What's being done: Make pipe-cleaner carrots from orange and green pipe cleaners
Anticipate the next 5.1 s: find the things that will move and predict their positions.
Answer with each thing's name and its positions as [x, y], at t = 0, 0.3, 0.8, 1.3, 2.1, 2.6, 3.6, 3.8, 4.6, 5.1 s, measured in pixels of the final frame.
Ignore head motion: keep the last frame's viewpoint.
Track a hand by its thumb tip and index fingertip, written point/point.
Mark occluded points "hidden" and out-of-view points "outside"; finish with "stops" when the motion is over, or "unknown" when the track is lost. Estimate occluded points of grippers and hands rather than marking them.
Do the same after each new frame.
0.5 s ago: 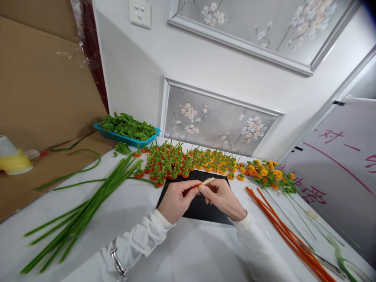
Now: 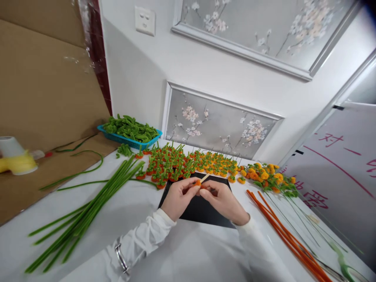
orange pipe cleaner: [199, 184] [197, 184] [201, 192] [198, 192] [203, 193] [201, 195] [204, 197] [201, 192] [205, 197] [203, 187]
wooden stick: [203, 179] [202, 180] [206, 192] [208, 191] [207, 193] [210, 196] [210, 197] [208, 191] [211, 196] [205, 183]
left hand: [198, 186]/[203, 181] [196, 186]/[199, 181] [201, 193]/[205, 193] [203, 194]/[206, 194] [200, 193]/[205, 192] [199, 196]/[204, 191] [201, 196]/[206, 199] [199, 192]/[205, 189] [203, 199]/[208, 202] [202, 188]/[204, 200]
right hand: [200, 189]/[200, 195] [208, 190]/[206, 195] [208, 182]/[206, 185] [210, 194]/[210, 203] [211, 187]/[208, 192] [209, 186]/[213, 195] [209, 186]/[212, 193] [211, 193]/[215, 203] [210, 186]/[209, 192] [212, 192]/[214, 201]

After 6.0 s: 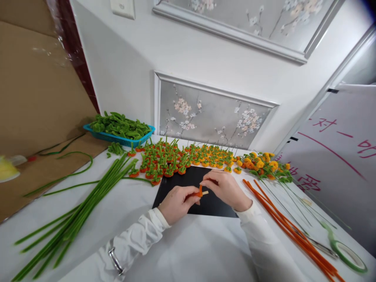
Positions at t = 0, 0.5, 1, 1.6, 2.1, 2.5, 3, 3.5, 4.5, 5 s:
orange pipe cleaner: [199, 193] [194, 183] [195, 188] [196, 190] [192, 183] [197, 191] [197, 187] [191, 181] [197, 187] [192, 183]
wooden stick: [204, 193] [198, 181] [196, 184] [202, 189] [196, 180] [159, 198] [202, 185] [194, 178] [204, 184] [194, 177]
left hand: [199, 196]/[201, 203] [194, 186]/[198, 182] [190, 188]/[195, 185] [197, 192]/[200, 193] [191, 184]/[196, 179] [195, 192]/[201, 190] [198, 191]/[204, 189] [191, 184]/[196, 177] [198, 192]/[204, 186] [192, 177]/[196, 177]
right hand: [202, 182]/[203, 185] [205, 188]/[209, 197] [201, 194]/[204, 201] [204, 181]/[204, 186] [206, 190]/[207, 198] [203, 188]/[203, 194] [206, 181]/[208, 190] [204, 187]/[207, 194] [204, 180]/[209, 191] [198, 187]/[200, 195]

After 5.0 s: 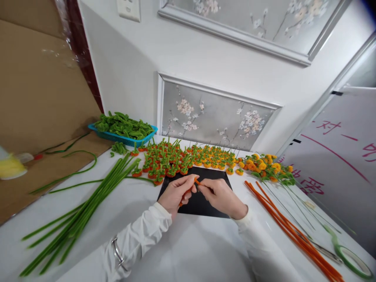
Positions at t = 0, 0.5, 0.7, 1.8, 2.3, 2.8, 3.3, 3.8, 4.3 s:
orange pipe cleaner: [194, 183] [177, 181] [178, 183] [180, 178] [194, 179] [191, 187] [199, 195] [195, 184] [196, 187]
wooden stick: [196, 177] [175, 198] [176, 199] [179, 177] [196, 174] [203, 185] [210, 197] [202, 177] [204, 182]
left hand: [195, 177]/[199, 177] [181, 166]/[184, 168] [184, 167]/[187, 168] [184, 168]/[186, 175] [198, 180]/[198, 184] [198, 191]/[201, 190] [201, 196]/[206, 194] [199, 188]/[203, 185] [202, 191]/[204, 194]
right hand: [200, 187]/[203, 196] [176, 211]/[176, 220] [177, 209]/[178, 218] [193, 182]/[192, 180] [206, 180]/[201, 180] [201, 183]/[199, 185] [203, 189]/[207, 200] [204, 185]/[203, 193] [200, 188]/[200, 182]

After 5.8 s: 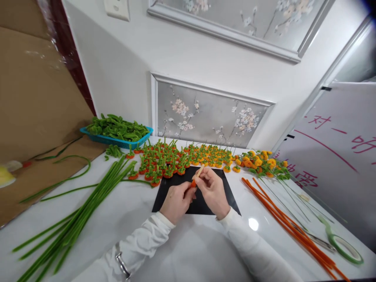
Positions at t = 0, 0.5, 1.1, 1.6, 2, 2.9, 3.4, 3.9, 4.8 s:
orange pipe cleaner: [193, 185] [198, 180] [196, 183] [195, 182] [196, 182] [197, 184] [198, 186] [195, 190] [197, 192]
wooden stick: [199, 174] [210, 172] [207, 178] [206, 179] [205, 179] [207, 181] [207, 182] [200, 186] [203, 189]
left hand: [197, 188]/[197, 196] [194, 187]/[197, 182] [195, 188]/[196, 190] [195, 186]/[195, 188] [193, 185]/[194, 187] [195, 185]/[196, 189] [193, 187]/[199, 184] [182, 183]/[185, 185] [193, 196]/[199, 191]
right hand: [196, 177]/[197, 176] [213, 172]/[212, 164] [212, 177]/[210, 175] [211, 179]/[208, 177] [210, 179]/[207, 178] [259, 180]/[258, 183] [261, 178]/[258, 178] [110, 213]/[97, 217] [19, 229]/[10, 235]

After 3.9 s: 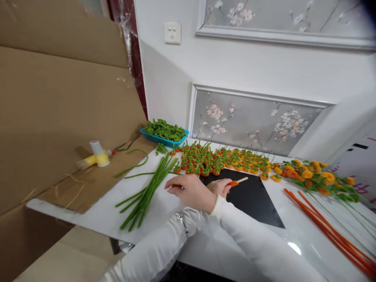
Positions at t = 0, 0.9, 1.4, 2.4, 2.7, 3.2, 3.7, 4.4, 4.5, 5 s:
orange pipe cleaner: [233, 184] [234, 187] [226, 180] [226, 185] [220, 180] [225, 175] [221, 173] [223, 176] [224, 177] [228, 176]
wooden stick: [240, 181] [240, 185] [241, 184] [241, 184] [243, 179] [253, 173] [254, 168] stops
green pipe cleaner: hidden [118, 196] [204, 150] [252, 188] [267, 182] [276, 185] [259, 175] [260, 179] [258, 180] [254, 178]
left hand: [220, 175]/[221, 178] [230, 190]/[235, 186] [230, 181]/[230, 176] [236, 185]/[229, 194] [229, 180]/[226, 186] [231, 178]/[232, 178] [229, 175]/[230, 172] [230, 179]/[233, 177] [231, 180]/[233, 178] [230, 179]/[231, 173]
right hand: [171, 187]/[163, 188] [128, 185]/[122, 187] [214, 151]/[208, 144] [246, 185]/[241, 187] [261, 180]/[256, 181] [265, 179]/[265, 179] [260, 176]/[251, 173] [249, 179]/[242, 176] [246, 180]/[239, 178] [253, 179]/[245, 176]

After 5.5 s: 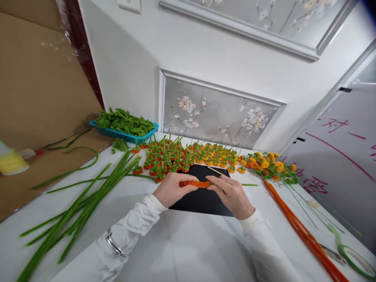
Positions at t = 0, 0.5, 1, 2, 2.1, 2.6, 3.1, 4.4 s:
orange pipe cleaner: [196, 184] [195, 185] [196, 183] [202, 182] [201, 182] [202, 184] [198, 186] [198, 193]
green pipe cleaner: [217, 183] [217, 182] [218, 182] [224, 182] [223, 183] [220, 184] [219, 184] [210, 188]
left hand: [195, 187]/[199, 183] [196, 188]/[200, 184] [198, 190]/[200, 177] [194, 186]/[196, 184] [191, 185]/[194, 183] [194, 183]/[198, 182] [199, 191]/[201, 180] [205, 185]/[205, 197]
right hand: [211, 184]/[204, 178] [219, 182]/[214, 182] [216, 183]/[211, 182] [224, 182]/[212, 173] [220, 184]/[211, 176] [215, 185]/[210, 182] [211, 186]/[204, 185] [207, 186]/[203, 193]

